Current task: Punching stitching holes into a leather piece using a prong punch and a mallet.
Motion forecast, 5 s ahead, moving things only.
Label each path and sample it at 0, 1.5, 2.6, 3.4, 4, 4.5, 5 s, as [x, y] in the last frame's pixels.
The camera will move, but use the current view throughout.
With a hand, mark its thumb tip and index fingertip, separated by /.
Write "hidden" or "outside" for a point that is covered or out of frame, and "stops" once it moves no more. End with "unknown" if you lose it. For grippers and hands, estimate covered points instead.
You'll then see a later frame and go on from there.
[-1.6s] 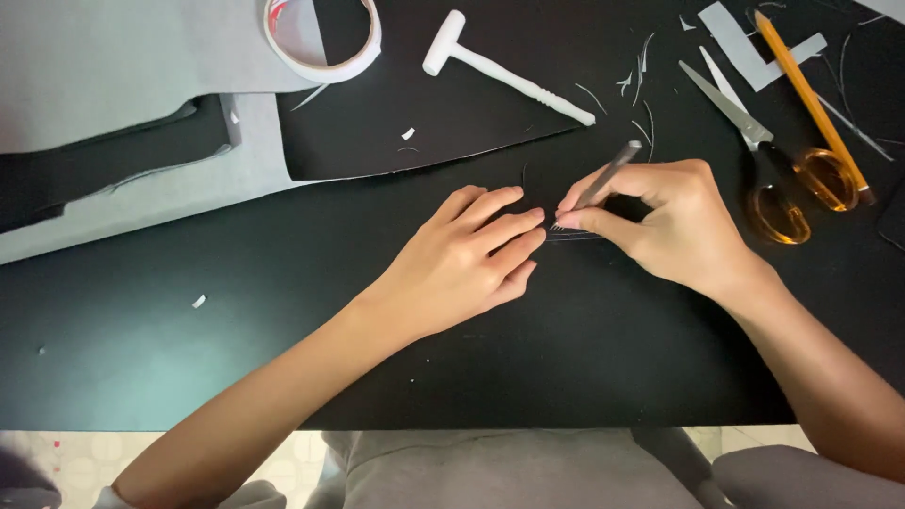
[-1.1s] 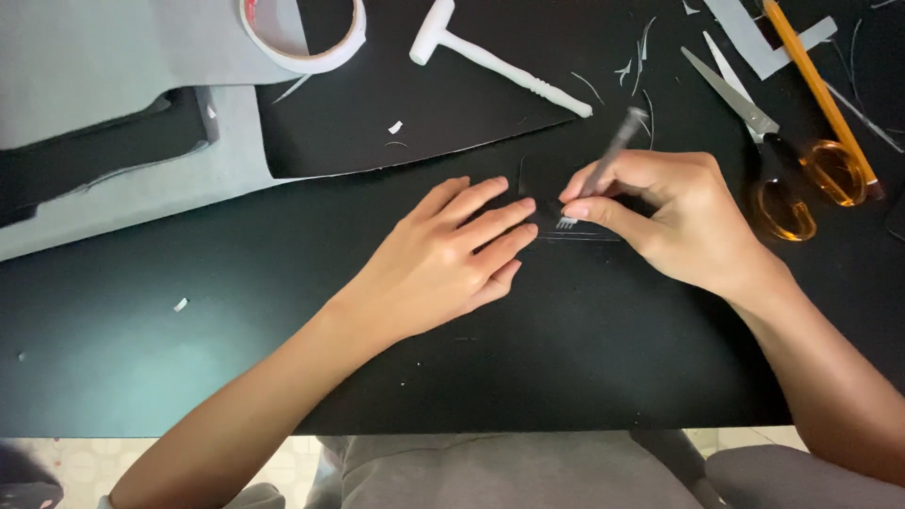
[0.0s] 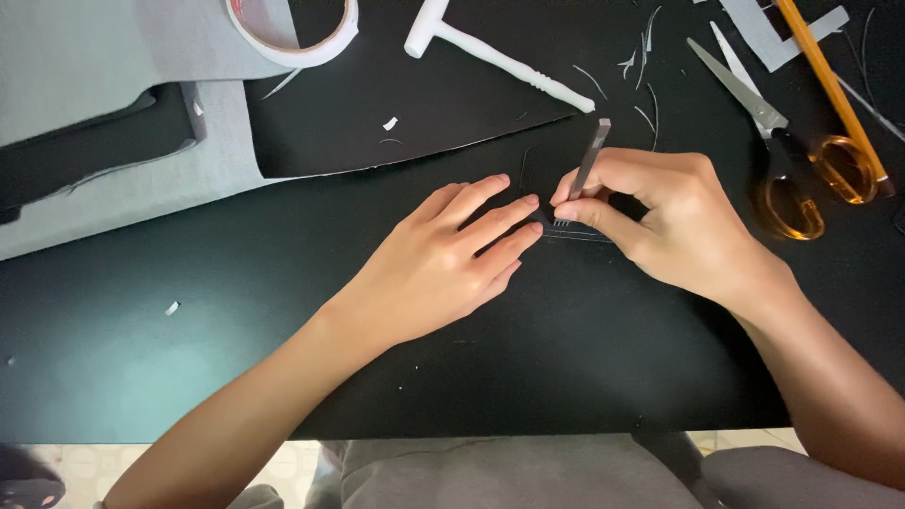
metal prong punch: [584, 170] [588, 181] [606, 217] [594, 205] [588, 214] [580, 209] [587, 204]
white mallet: [488, 54] [488, 54] [488, 54] outside outside [716, 156] [734, 208]
left hand: [519, 252]/[532, 230] [514, 248]/[531, 231] [614, 222]/[613, 212] [603, 219]/[598, 209] [599, 222]/[593, 216] [592, 207]/[584, 201] [598, 213]/[593, 202]
right hand: [559, 209]/[564, 207] [562, 212]/[571, 208] [584, 104]/[584, 53] [804, 124]/[783, 135] outside/[884, 290] [762, 214]/[730, 229] [812, 286]/[778, 259]

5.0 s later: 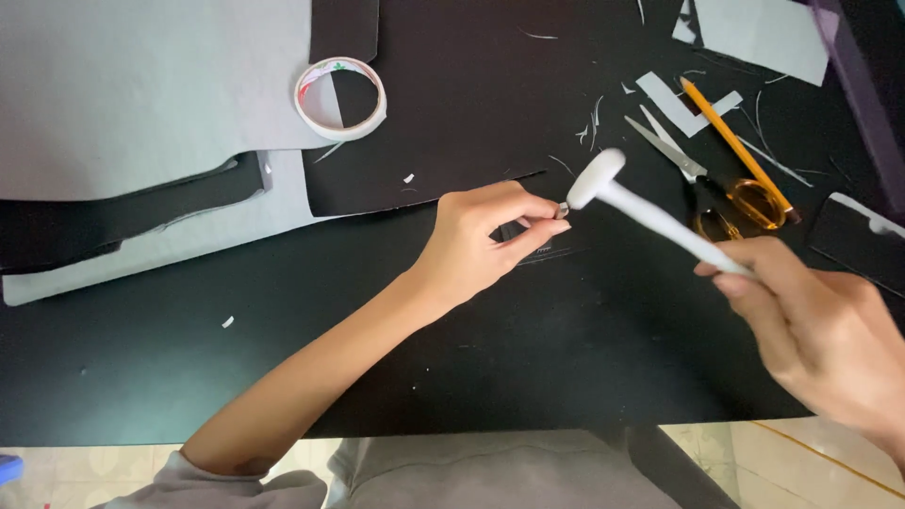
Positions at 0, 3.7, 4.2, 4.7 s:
white mallet: [656, 221] hidden [813, 189] [754, 204]
right hand: [731, 282]/[707, 266] [891, 300]/[866, 319] [790, 318]/[796, 344] [770, 317]/[776, 329]

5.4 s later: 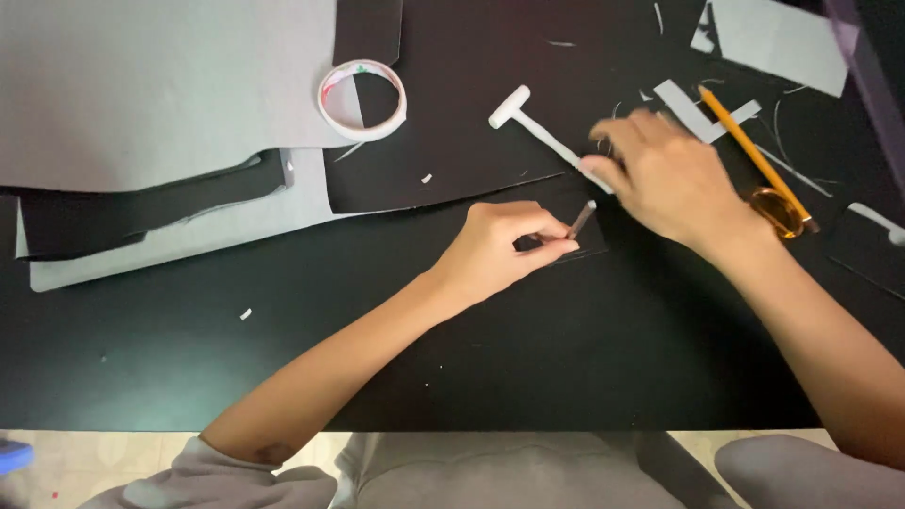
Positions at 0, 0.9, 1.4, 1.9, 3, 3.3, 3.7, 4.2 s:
metal prong punch: [577, 228] [610, 197] [585, 212] [579, 215] stops
small black leather piece: [570, 230] [554, 235] [555, 234] [552, 234] [559, 237] stops
left hand: [573, 243]/[569, 238] [537, 285]/[541, 264] [526, 269]/[522, 265] [528, 267]/[532, 259] stops
right hand: [588, 160]/[599, 149] [578, 231]/[581, 226] [571, 239]/[575, 238] [566, 240]/[578, 243] [565, 241]/[586, 243] stops

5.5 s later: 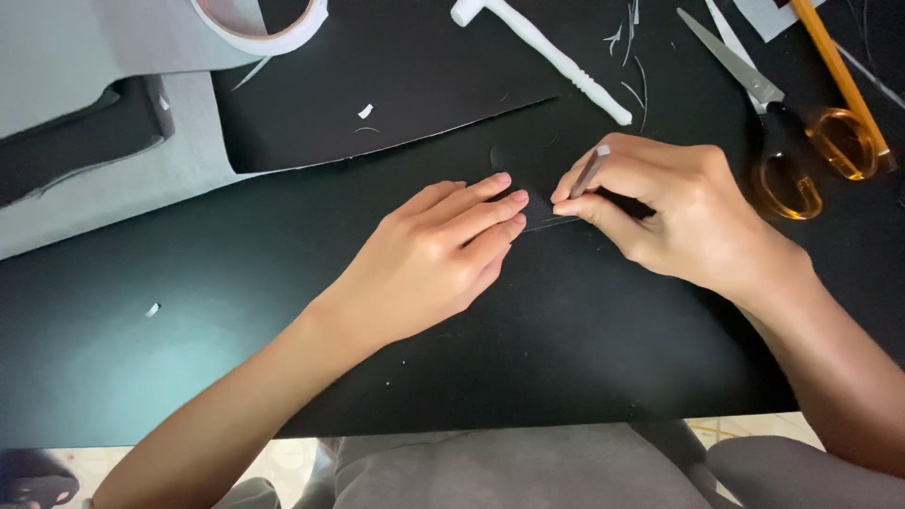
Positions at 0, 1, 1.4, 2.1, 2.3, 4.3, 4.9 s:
metal prong punch: [581, 181] [600, 198] [593, 191] [580, 202] [590, 192] [589, 180] [576, 200]
white mallet: [534, 38] [534, 38] [595, 52] [712, 222] [762, 207] outside [762, 256]
left hand: [506, 238]/[517, 225] [607, 199]/[596, 202] [601, 204]/[597, 195] [594, 210]/[605, 195] [595, 209]/[598, 192] [590, 204]/[585, 192] [587, 206]/[581, 197]
right hand: [559, 205]/[578, 213] [586, 115]/[609, 52] [671, 105]/[673, 94] [818, 290]/[826, 277] [820, 304]/[839, 274] [873, 313]/[886, 319] [860, 331]/[792, 338]

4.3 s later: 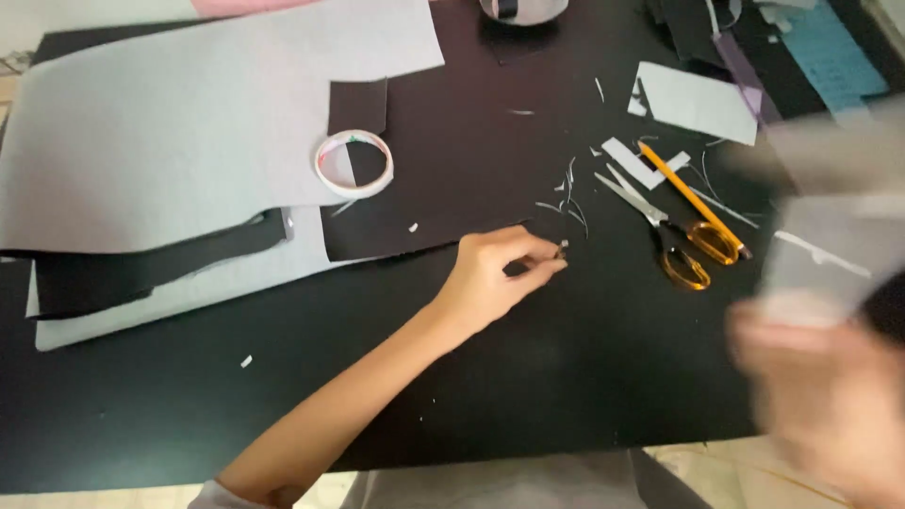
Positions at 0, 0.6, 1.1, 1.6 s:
white mallet: [834, 240] [640, 271] [632, 274] [876, 187]
right hand: [768, 350]/[783, 357] [715, 322]/[692, 340] [694, 330]/[697, 319] [792, 316]/[789, 300]

